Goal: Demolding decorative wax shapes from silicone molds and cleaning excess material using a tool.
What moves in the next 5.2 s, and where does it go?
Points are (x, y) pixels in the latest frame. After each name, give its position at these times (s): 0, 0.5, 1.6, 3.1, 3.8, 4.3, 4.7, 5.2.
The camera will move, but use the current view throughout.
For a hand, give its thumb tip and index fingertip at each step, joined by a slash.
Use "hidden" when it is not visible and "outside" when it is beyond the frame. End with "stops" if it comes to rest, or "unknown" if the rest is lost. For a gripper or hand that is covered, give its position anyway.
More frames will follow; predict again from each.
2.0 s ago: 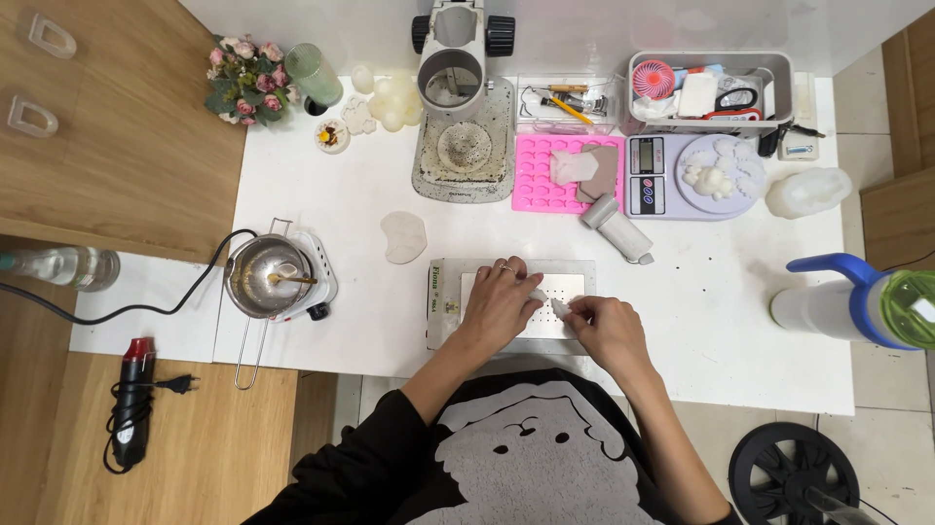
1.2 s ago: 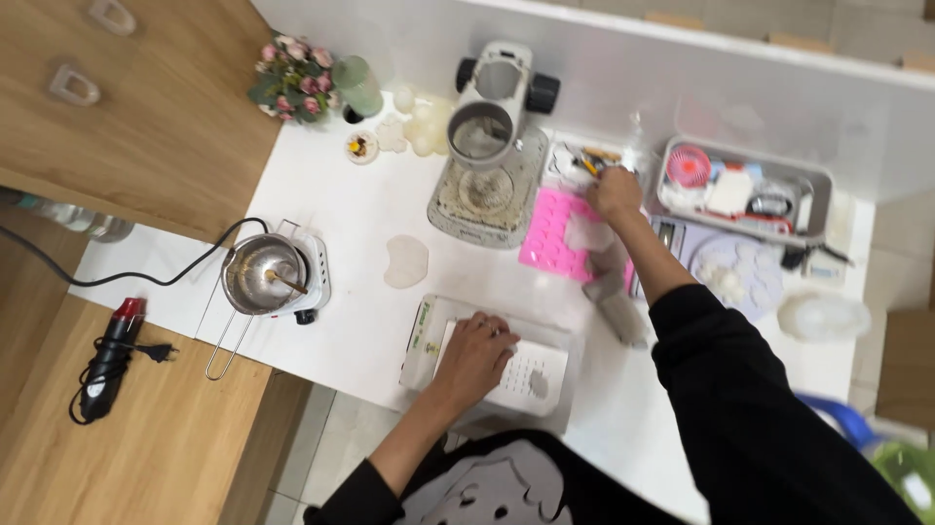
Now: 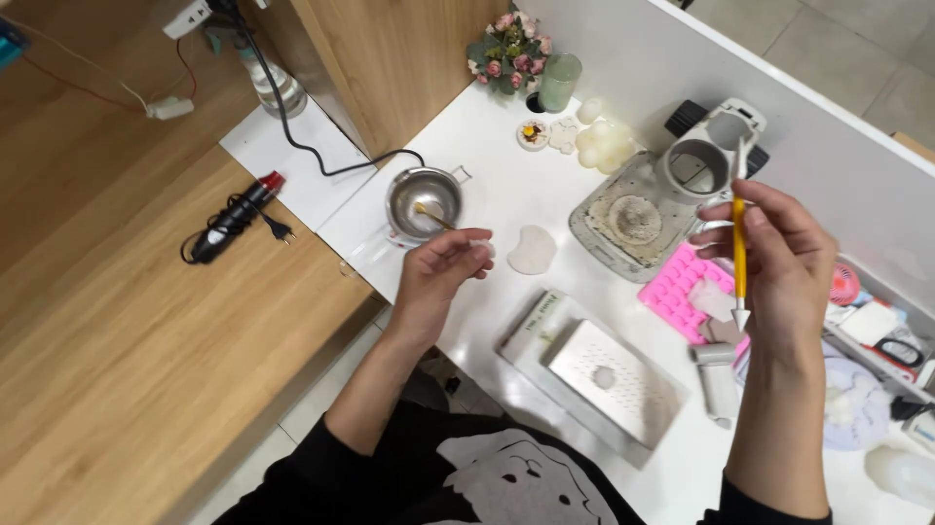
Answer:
yellow sculpting tool with white tips: (739, 245) (447, 188) (427, 202) (431, 206) stops
small white wax shape: (484, 249) (433, 212) (422, 205) (424, 211) (422, 208) (424, 209) stops
left hand: (482, 252)/(489, 236) (427, 218)/(438, 212) (419, 202)/(431, 208) (419, 203)/(431, 206) (417, 195)/(430, 206) (420, 197)/(433, 207) stops
right hand: (754, 209)/(736, 190) (494, 205)/(480, 206) (470, 198)/(454, 215) (468, 201)/(452, 214) (472, 200)/(455, 217) (469, 197)/(455, 211) (475, 202)/(460, 215) (477, 203)/(456, 218)

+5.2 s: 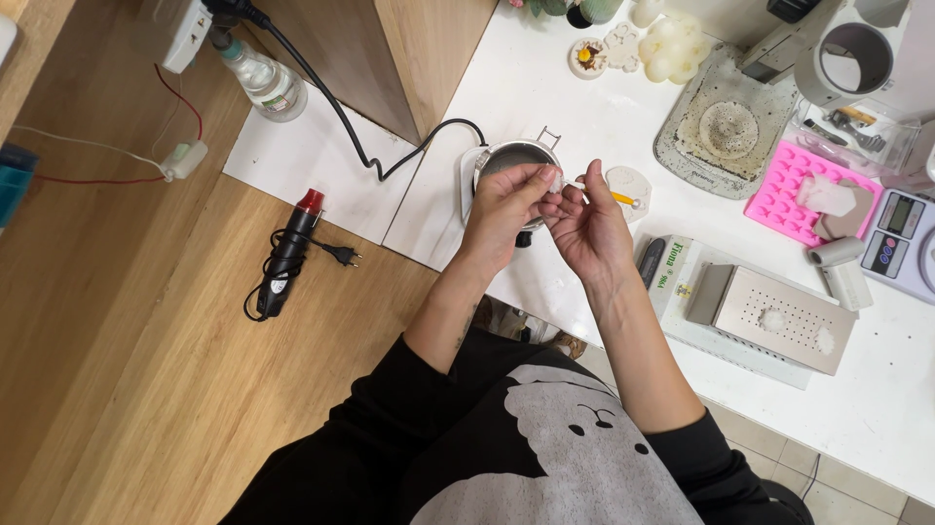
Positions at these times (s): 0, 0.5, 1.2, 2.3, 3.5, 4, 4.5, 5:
left hand: (547, 172)/(560, 174) (548, 169)/(562, 172) (548, 169)/(562, 174) (553, 170)/(566, 172) (540, 170)/(548, 165) (540, 176)/(544, 163) (541, 189)/(539, 161) (535, 173)/(533, 154)
right hand: (604, 162)/(583, 187) (603, 161)/(585, 182) (601, 160)/(581, 194) (604, 158)/(584, 190) (558, 176)/(554, 183) (565, 175)/(560, 172) (565, 165)/(556, 184) (559, 177)/(555, 185)

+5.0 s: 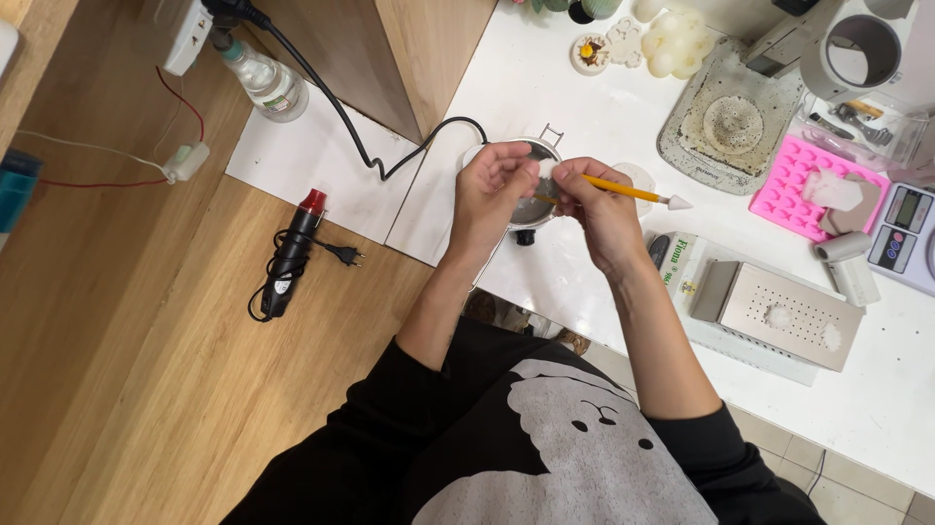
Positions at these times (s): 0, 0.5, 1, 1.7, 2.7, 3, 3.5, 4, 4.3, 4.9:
yellow sculpting tool with white tips: (615, 187) (649, 153) (645, 148) (617, 151) stops
small white wax shape: (546, 169) (541, 164) (551, 172) (556, 178) (555, 179) (558, 178) stops
left hand: (535, 170)/(532, 150) (539, 168)/(546, 166) (551, 177)/(560, 174) (553, 171)/(564, 178) (549, 168)/(560, 173) (550, 166)/(562, 174) (557, 169)/(567, 174) (560, 170)/(569, 174) (560, 171)/(568, 176) (560, 164)/(567, 168)
right hand: (559, 173)/(554, 182) (622, 139)/(587, 143) (616, 134)/(602, 156) (598, 142)/(582, 165) (598, 144)/(581, 169) (613, 143)/(595, 163) (605, 144)/(583, 166) (605, 142)/(584, 165) (602, 142)/(584, 165) (610, 140)/(586, 159)

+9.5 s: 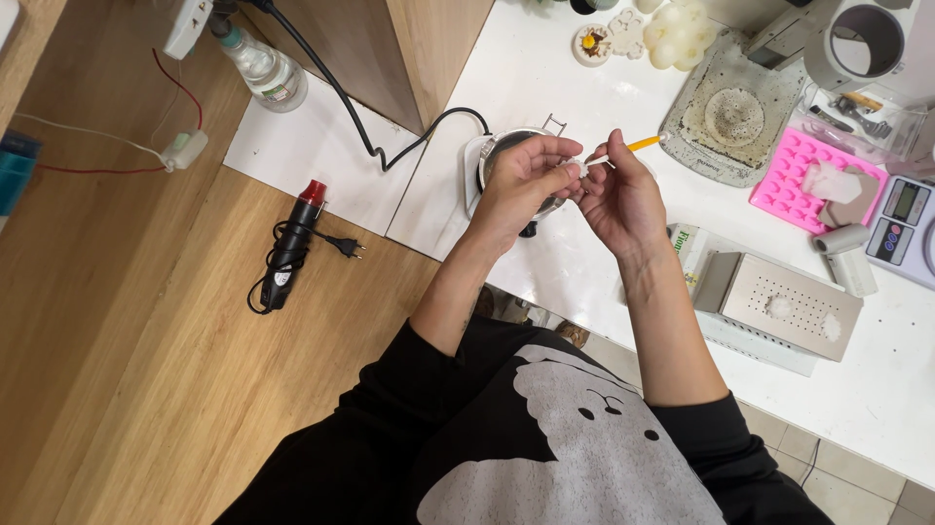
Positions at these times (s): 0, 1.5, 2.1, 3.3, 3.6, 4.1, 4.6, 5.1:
yellow sculpting tool with white tips: (624, 150) (624, 146) (628, 147) (647, 160) (631, 167) (651, 166) (632, 178) (634, 175)
small white wax shape: (577, 168) (579, 172) (579, 166) (572, 153) (560, 136) stops
left hand: (574, 166)/(579, 151) (577, 171)/(581, 152) (574, 164)/(578, 151) (561, 156)/(567, 158) (550, 141)/(558, 141) stops
right hand: (622, 131)/(600, 153) (622, 131)/(602, 154) (628, 130)/(611, 153) (593, 131)/(583, 149) (576, 153)/(570, 153) (640, 122)/(593, 144) (584, 147)/(590, 154) (588, 143)/(593, 155)

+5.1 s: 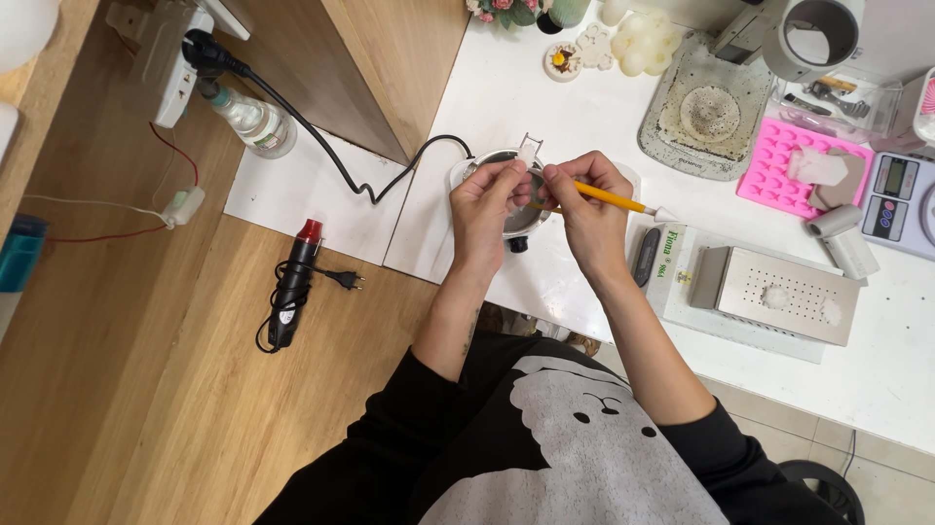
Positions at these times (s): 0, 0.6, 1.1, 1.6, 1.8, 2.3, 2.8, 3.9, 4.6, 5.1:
yellow sculpting tool with white tips: (598, 193) (600, 192) (599, 192) (582, 187) (593, 189) (573, 189) (577, 194) (576, 198) (601, 188) (594, 190)
small white wax shape: (524, 157) (523, 157) (529, 160) (530, 167) (526, 175) (515, 177) (513, 192) stops
left hand: (516, 165)/(523, 166) (514, 166)/(523, 166) (519, 169)/(526, 169) (521, 176)/(526, 175) (517, 181)/(522, 178) (503, 183)/(510, 183) (526, 200)/(519, 174) (513, 189)/(517, 195) stops
right hand: (550, 167)/(557, 177) (555, 168)/(562, 178) (553, 168)/(558, 178) (536, 169)/(530, 174) (533, 173)/(533, 184) (534, 187)/(527, 183) (530, 185)/(525, 194) (525, 196)/(524, 190) (562, 174)/(549, 179) (554, 181)/(541, 185)

